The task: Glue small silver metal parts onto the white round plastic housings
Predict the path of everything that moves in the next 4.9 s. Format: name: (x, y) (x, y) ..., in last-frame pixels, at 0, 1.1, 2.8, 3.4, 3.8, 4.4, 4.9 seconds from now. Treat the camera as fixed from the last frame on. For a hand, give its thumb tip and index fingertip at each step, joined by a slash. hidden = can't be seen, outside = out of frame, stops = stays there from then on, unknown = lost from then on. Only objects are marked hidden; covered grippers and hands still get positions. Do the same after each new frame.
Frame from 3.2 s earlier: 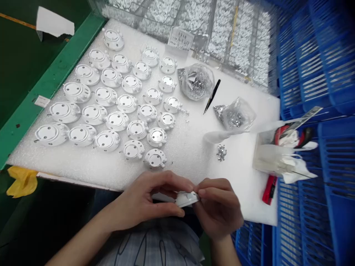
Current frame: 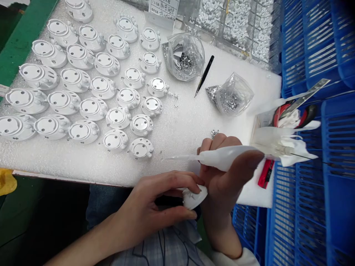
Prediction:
white round plastic housing: (195, 197) (195, 195) (188, 181) stops
translucent glue squeeze bottle: (227, 157) (222, 158) (255, 154) (227, 192) (228, 193) (240, 181) (241, 170)
left hand: (200, 218)/(201, 198) (197, 212)/(205, 196) (191, 192)/(194, 173) (190, 190)/(199, 173) (191, 194)/(201, 176) (192, 192)/(199, 175) (193, 192)/(196, 175)
right hand: (256, 150)/(221, 170) (249, 148)/(215, 168) (260, 166)/(224, 160) (192, 182)/(197, 178) (192, 184)/(198, 179) (224, 184)/(229, 166) (257, 182)/(237, 156)

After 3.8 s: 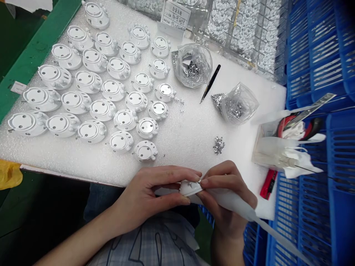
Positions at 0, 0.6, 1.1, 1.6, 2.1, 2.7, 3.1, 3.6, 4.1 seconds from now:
white round plastic housing: (191, 188) (192, 186) (192, 188) (190, 170) (189, 168) (189, 168) (189, 168) (189, 169) (191, 175)
translucent glue squeeze bottle: (233, 202) (246, 191) (247, 180) (297, 180) (258, 188) (257, 186) (258, 186) (259, 188) (297, 174)
left hand: (194, 199)/(205, 183) (195, 198)/(203, 181) (197, 198)/(201, 181) (185, 160)/(191, 156) (184, 159)/(190, 155) (184, 157)/(190, 154) (185, 158)/(190, 155) (185, 157)/(190, 154) (191, 167)/(192, 158)
right hand: (195, 190)/(201, 185) (228, 192)/(233, 174) (262, 192)/(242, 165) unknown

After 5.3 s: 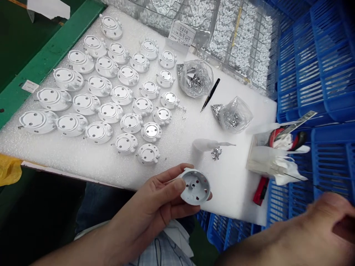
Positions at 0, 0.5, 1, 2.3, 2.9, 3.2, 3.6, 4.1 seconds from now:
white round plastic housing: (195, 187) (195, 181) (196, 182) (196, 182) (193, 178) (193, 180) (203, 198) (203, 199)
thin metal rod: (295, 176) (301, 178) hidden (224, 180) (303, 191) (326, 195) (349, 198) (305, 172)
left hand: (195, 178)/(197, 171) (192, 171)/(198, 169) (194, 172)/(199, 169) (192, 173)/(199, 169) (186, 169)/(194, 170) (189, 169)/(198, 170) (206, 192)/(200, 179) (202, 207)/(209, 191)

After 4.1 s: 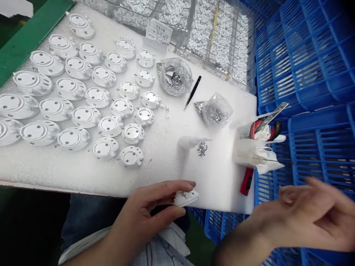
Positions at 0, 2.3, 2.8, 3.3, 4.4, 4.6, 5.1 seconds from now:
white round plastic housing: (186, 198) (167, 186) (168, 187) (164, 190) (178, 182) (177, 183) (174, 177)
small white plastic piece: hidden hidden (189, 47) (245, 199) (185, 182) (183, 183) (179, 175)
left hand: (186, 206)/(193, 189) (167, 192)/(182, 184) (166, 191)/(181, 182) (165, 193)/(175, 194) (179, 178)/(184, 180) (179, 180)/(184, 181) (176, 176)/(180, 174)

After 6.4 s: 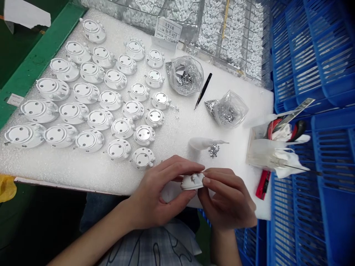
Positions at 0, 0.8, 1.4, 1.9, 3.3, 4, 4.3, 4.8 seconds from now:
white round plastic housing: (193, 182) (194, 183) (193, 185) (193, 185) (195, 196) stops
small white plastic piece: (197, 177) (198, 179) (197, 182) (197, 182) (197, 192) (196, 190) stops
left hand: (194, 191)/(208, 174) (197, 195)/(209, 176) (198, 198)/(214, 178) (199, 197)/(211, 178) (195, 224)/(199, 192) (194, 223)/(197, 188) (193, 224)/(197, 187) (197, 218)/(198, 189)
right hand: (198, 182)/(206, 180) (202, 181)/(211, 181) (203, 182)/(203, 184) (201, 182)/(205, 182) (199, 196)/(205, 194) (199, 196)/(204, 192) (200, 195)/(204, 192) (201, 152)/(211, 138)

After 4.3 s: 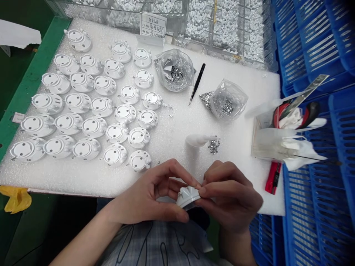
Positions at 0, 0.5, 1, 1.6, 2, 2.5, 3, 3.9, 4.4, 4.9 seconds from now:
white round plastic housing: (189, 197) (187, 197) (180, 177) (184, 176) (185, 176) (185, 176) (185, 176) (183, 176) (181, 176) (184, 176)
translucent glue squeeze bottle: (196, 141) (196, 141) (269, 144) (260, 186) (251, 181) (250, 182) (251, 182) (228, 131) (199, 141) (199, 141)
left hand: (188, 228)/(192, 189) (192, 222)/(190, 192) (178, 165)/(179, 165) (181, 163)/(183, 165) (182, 163)/(183, 164) (183, 163)/(183, 164) (182, 163)/(183, 164) (181, 161)/(182, 163) (182, 163)/(182, 164) (182, 164)/(183, 164)
right hand: (196, 197)/(199, 194) (196, 151)/(205, 134) (309, 140)/(258, 139) (242, 168)/(240, 190) (236, 165)/(239, 190) (234, 165)/(240, 191) (234, 166)/(241, 192) (218, 137)/(217, 129) (226, 149)/(243, 134) (313, 151)/(314, 162)

